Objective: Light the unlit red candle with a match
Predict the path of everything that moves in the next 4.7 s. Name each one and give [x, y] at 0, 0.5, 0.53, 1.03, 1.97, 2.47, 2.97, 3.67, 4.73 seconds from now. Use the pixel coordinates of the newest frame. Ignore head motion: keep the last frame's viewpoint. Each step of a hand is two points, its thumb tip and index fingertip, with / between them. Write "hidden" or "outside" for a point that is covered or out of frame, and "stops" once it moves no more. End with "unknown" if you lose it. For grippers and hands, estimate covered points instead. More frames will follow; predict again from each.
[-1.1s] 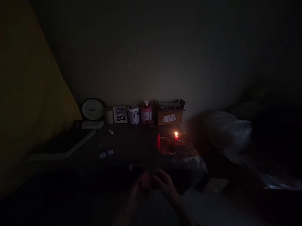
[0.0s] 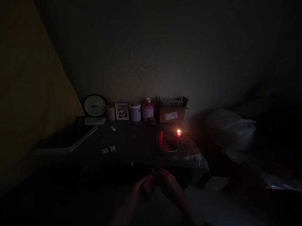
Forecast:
small matchbox: [149, 185] [149, 185] [149, 185] [149, 186] [150, 185] [148, 179] [146, 177] [147, 178] hidden
left hand: [149, 176]/[152, 176] [149, 176]/[152, 173] [148, 176]/[152, 173] [149, 176]/[152, 173] [149, 176]/[152, 170] [145, 173]/[148, 167] [141, 171]/[145, 164] [143, 172]/[147, 172] [146, 174]/[148, 173]
right hand: [157, 178]/[153, 180] [158, 177]/[154, 177] [158, 177]/[155, 177] [156, 177]/[152, 177] [158, 172]/[158, 173] [159, 169]/[159, 171] [150, 185]/[150, 169] [149, 182]/[149, 172] [160, 170]/[157, 168]

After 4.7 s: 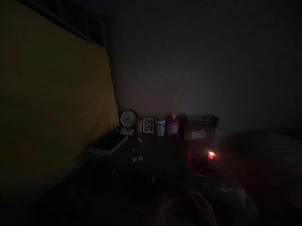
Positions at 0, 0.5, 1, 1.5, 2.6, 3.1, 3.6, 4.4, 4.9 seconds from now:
small matchbox: hidden hidden hidden hidden [181, 197] [174, 196] [175, 196] [176, 194] [176, 193]
wooden matchstick: hidden hidden hidden hidden [199, 191] [206, 177] [208, 175] [203, 168] [199, 160]
left hand: [174, 194]/[176, 194] [172, 193]/[174, 189] [171, 191]/[173, 187] [169, 190]/[171, 186] [179, 188]/[179, 186] [168, 190]/[168, 190] [168, 192]/[168, 189] stops

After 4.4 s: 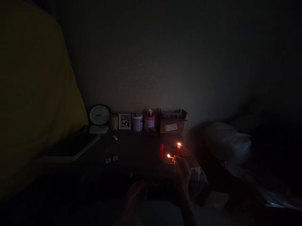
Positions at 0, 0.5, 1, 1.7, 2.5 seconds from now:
wooden matchstick: [171, 157] [169, 151] [166, 146] stops
right hand: [175, 160]/[174, 157] [173, 153]/[172, 153] [170, 148]/[169, 148] stops

